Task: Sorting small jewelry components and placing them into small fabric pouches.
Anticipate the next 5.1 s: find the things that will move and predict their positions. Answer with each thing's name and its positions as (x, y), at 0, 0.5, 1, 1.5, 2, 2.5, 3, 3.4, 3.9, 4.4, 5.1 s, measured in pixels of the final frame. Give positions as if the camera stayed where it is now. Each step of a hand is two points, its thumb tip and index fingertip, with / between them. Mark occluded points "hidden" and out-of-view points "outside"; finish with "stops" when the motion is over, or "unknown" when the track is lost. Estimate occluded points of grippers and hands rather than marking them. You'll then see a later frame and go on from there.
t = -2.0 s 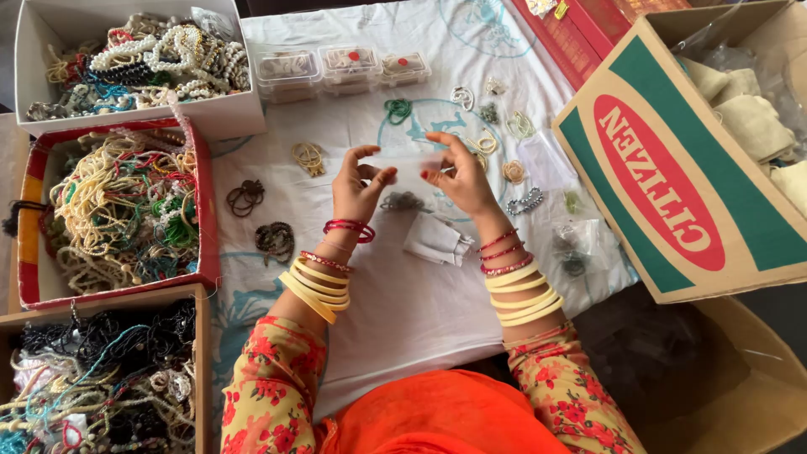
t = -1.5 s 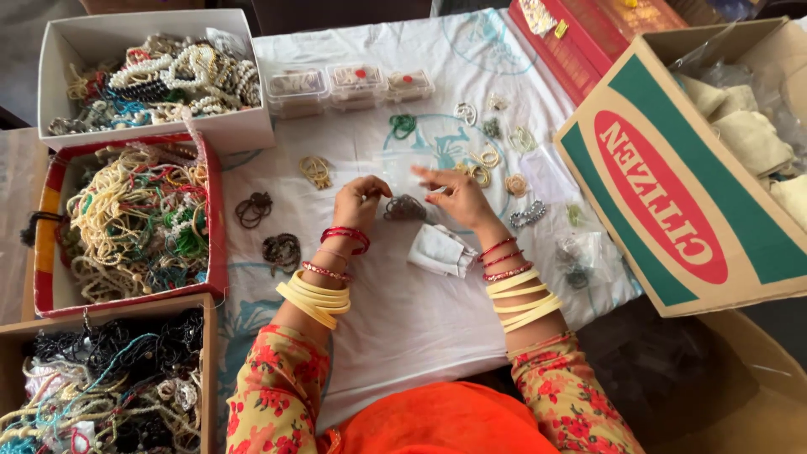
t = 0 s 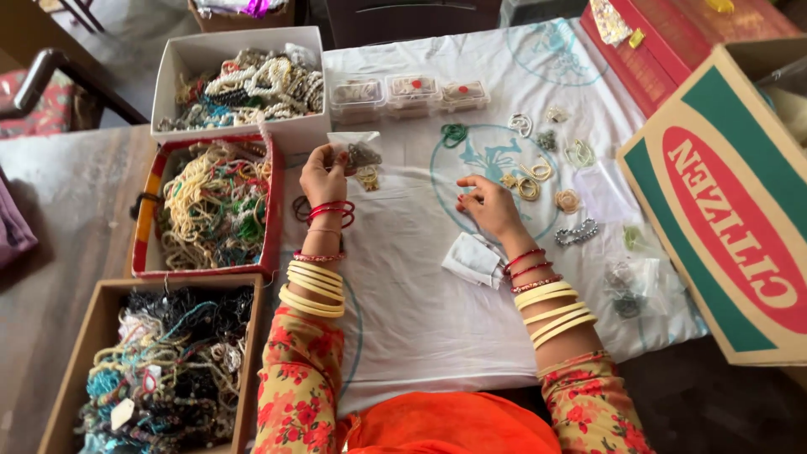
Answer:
clear bag of dark beads: (358, 153) (378, 141) stops
golden bead bracelet bundle: (367, 178) (366, 178) (366, 177) (367, 197) (361, 190) stops
Citizen cardboard box: (731, 208) (731, 208) (731, 208) (731, 208) (731, 208) outside outside outside outside outside (678, 215)
bunch of beige fabric pouches: outside outside outside outside outside outside outside outside outside (593, 261) (343, 385)
left hand: (344, 151)/(337, 146) (367, 148)/(352, 134) (373, 181)/(364, 159) (373, 212)/(369, 203) (437, 218)/(432, 206) (440, 210)/(439, 208) (657, 234)/(683, 213) (761, 199)/outside outside (540, 227)/(549, 165) (335, 376)/(339, 337)
right hand: (460, 197)/(460, 185) (463, 198)/(461, 189) (458, 195)/(455, 186) (447, 192)/(444, 183) (573, 161)/(606, 135) outside (734, 292)/(778, 292) (735, 300)/(773, 296) (722, 303)/(766, 302) (729, 314)/(795, 307) (719, 322)/(777, 318)

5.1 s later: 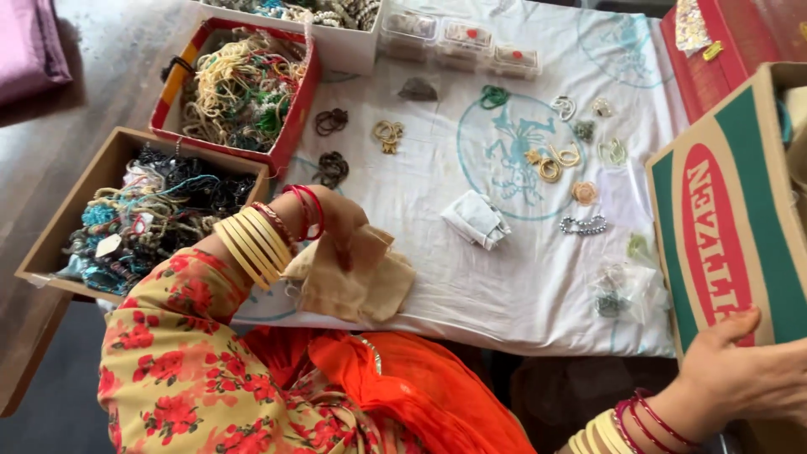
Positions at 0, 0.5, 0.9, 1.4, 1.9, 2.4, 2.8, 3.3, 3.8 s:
Citizen cardboard box: (738, 214) outside outside outside outside outside outside outside outside
bunch of beige fabric pouches: (353, 277) (354, 249) stops
crumpled clear plastic bag: hidden hidden hidden hidden outside outside outside (792, 239) (758, 254)
left hand: (345, 272)/(357, 246) (463, 201)/(460, 132) outside outside outside outside outside (548, 350)/(590, 340) (766, 237)/(764, 240)
right hand: (737, 337)/(801, 346) (792, 313)/outside (800, 314)/outside (788, 315)/(790, 312) (797, 323)/(794, 321) (777, 323)/(779, 322) (781, 320)/(785, 320) outside outside

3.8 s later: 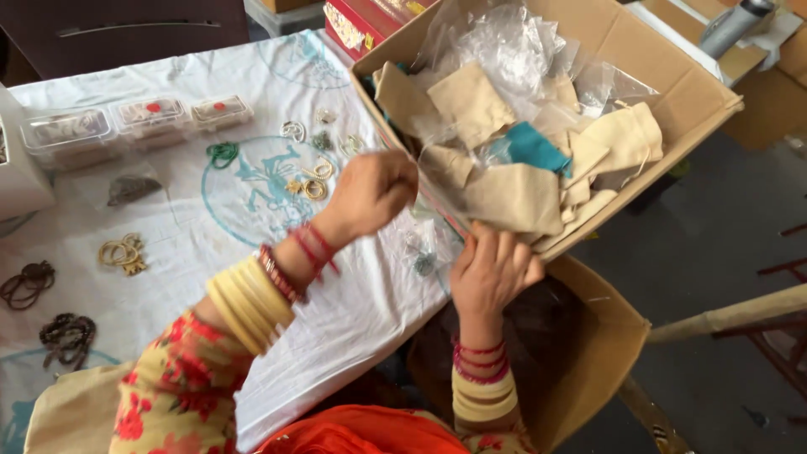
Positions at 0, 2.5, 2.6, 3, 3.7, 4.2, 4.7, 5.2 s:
Citizen cardboard box: (530, 116) (565, 124) (539, 147) (483, 199) (405, 214) stops
crumpled clear plastic bag: (435, 183) (408, 251) (408, 251) (408, 251) (402, 282) (513, 144) (491, 162) (491, 162)
small clear zip bag: hidden hidden (388, 105) (181, 239) (192, 296) (191, 292) (206, 314) (234, 317)
right hand: (472, 230)/(478, 226) (472, 225)/(474, 224) (479, 225)/(485, 224) (469, 259)/(476, 232) (365, 306)/(366, 299) (530, 154)/(531, 150) (238, 253)/(235, 227) (221, 291)/(211, 287)

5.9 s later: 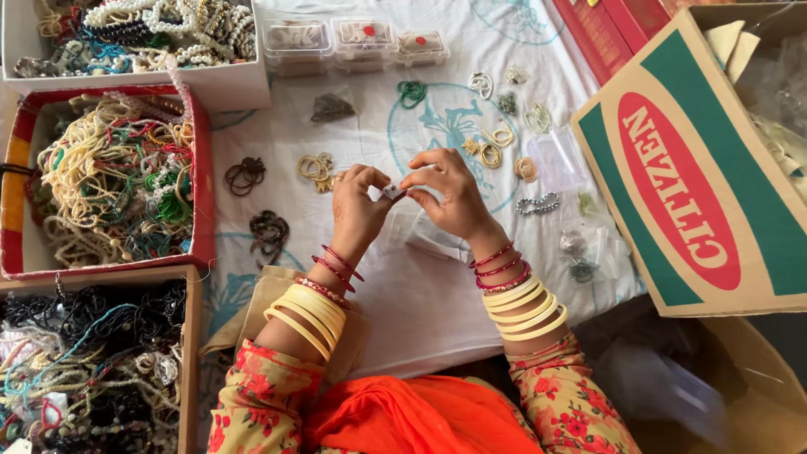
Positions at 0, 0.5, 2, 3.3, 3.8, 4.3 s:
peach bead bracelet: (526, 168) (526, 168) hidden (407, 210) hidden hidden
left hand: (400, 191)/(385, 188) (416, 216)/(414, 189) (423, 212)/(408, 193) (420, 218)/(411, 195) (423, 216)/(413, 195) (419, 209)/(406, 161)
right hand: (408, 190)/(408, 182) (408, 208)/(402, 206) (529, 166)/(534, 159) (420, 204)/(412, 198) (405, 201)/(398, 196) (413, 202)/(405, 200)

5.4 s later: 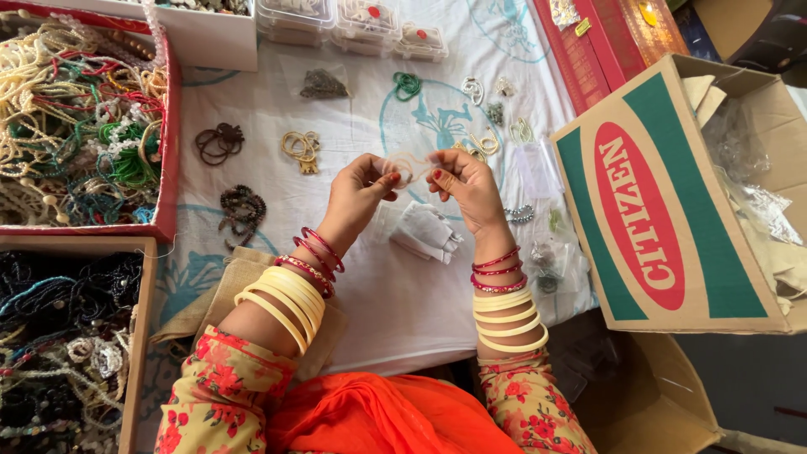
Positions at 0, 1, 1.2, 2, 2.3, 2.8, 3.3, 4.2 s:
small clear zip bag: (409, 170) (401, 199) (404, 195) (413, 192) (496, 161) (509, 188) stops
peach bead bracelet: (401, 170) (396, 203) (414, 196) (472, 172) (490, 165) (506, 190) stops
left hand: (396, 174)/(393, 174) (401, 179)/(394, 183) (402, 178)/(400, 182) (404, 190)/(393, 178) (400, 197)/(398, 186) (377, 214)/(375, 192) (378, 222)/(369, 203) (398, 182)/(390, 159)
right hand: (434, 171)/(430, 162) (414, 186)/(418, 182) (418, 179)/(423, 178) (420, 178)/(421, 174) (506, 162)/(507, 159) (524, 181)/(528, 171) (451, 160)/(450, 154) (416, 185)/(413, 166)

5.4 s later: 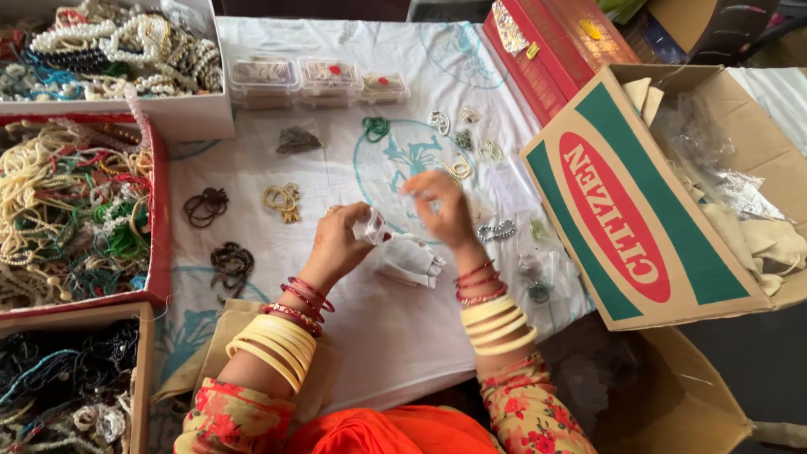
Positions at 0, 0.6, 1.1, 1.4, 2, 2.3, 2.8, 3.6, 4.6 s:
small clear zip bag: (371, 228) (365, 218) (370, 220) (369, 227) (365, 223) (370, 228) (371, 227) (380, 236) (385, 210)
cream bracelet with gold charm: hidden (439, 183) (390, 200) (374, 216) (374, 217) (371, 224) (371, 225) (380, 235) hidden
left hand: (387, 237)/(374, 220) (388, 227)/(371, 204) (390, 224)/(379, 217) (391, 231)/(385, 221) (383, 225)/(372, 213) (390, 233)/(378, 213) (393, 235)/(388, 220) (399, 255)/(396, 226) (383, 213)/(395, 203)
right hand: (417, 197)/(410, 191) (446, 191)/(450, 189) (410, 194)/(409, 188) (394, 208)/(389, 203) (392, 221)/(384, 211) (393, 228)/(376, 225) (384, 224)/(374, 217) (399, 233)/(386, 236) (381, 228)/(386, 219)

